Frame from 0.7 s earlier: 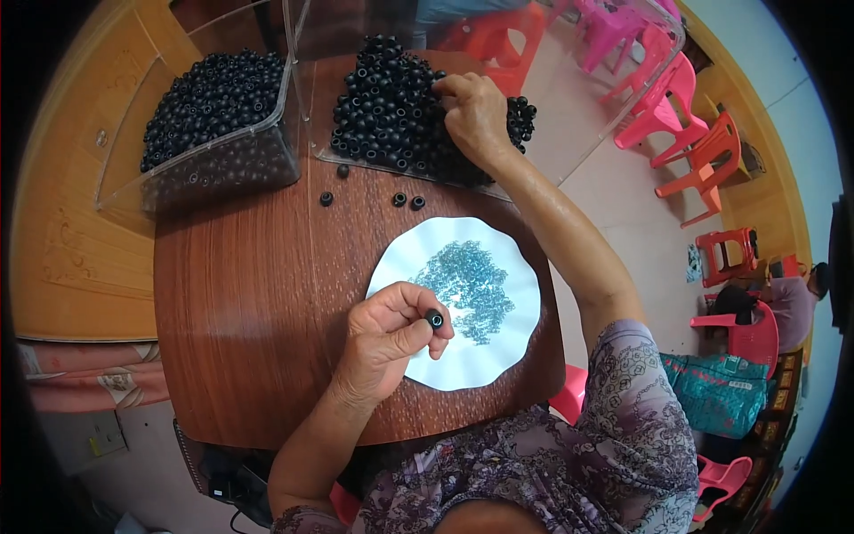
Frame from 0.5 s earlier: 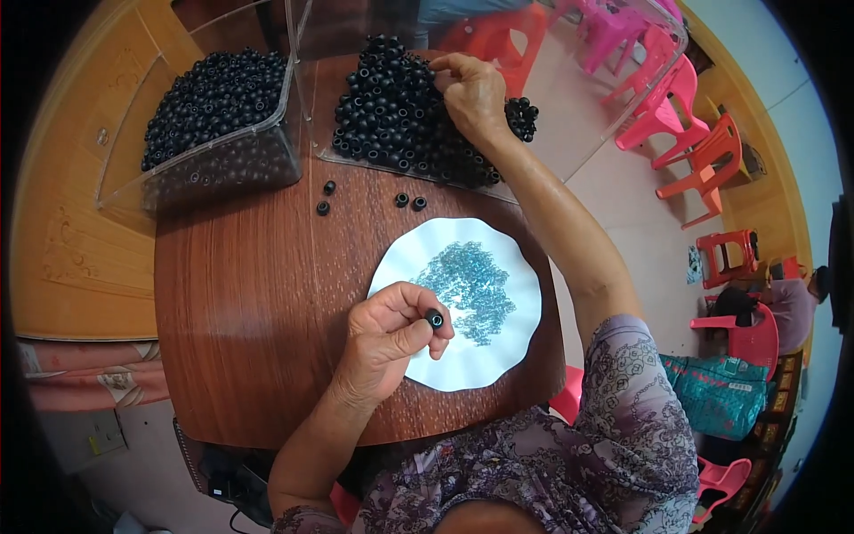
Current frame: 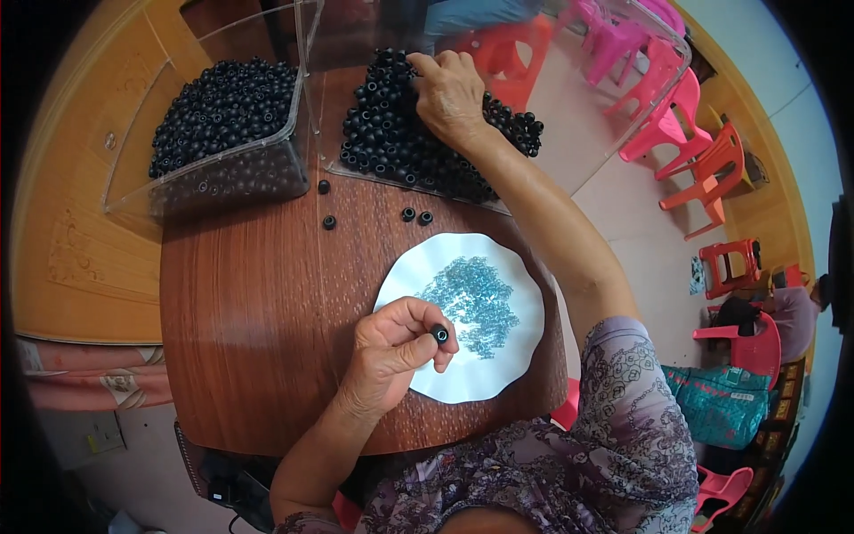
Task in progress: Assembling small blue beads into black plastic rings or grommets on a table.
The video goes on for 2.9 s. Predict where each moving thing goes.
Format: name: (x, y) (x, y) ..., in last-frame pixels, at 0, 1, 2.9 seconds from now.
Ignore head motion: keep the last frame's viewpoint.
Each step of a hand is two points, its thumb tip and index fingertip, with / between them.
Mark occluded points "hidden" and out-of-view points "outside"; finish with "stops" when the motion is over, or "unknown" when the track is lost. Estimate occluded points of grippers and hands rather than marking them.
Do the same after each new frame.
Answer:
right hand: (423, 83)/(412, 61) (435, 76)/(427, 68) (428, 100)/(431, 96)

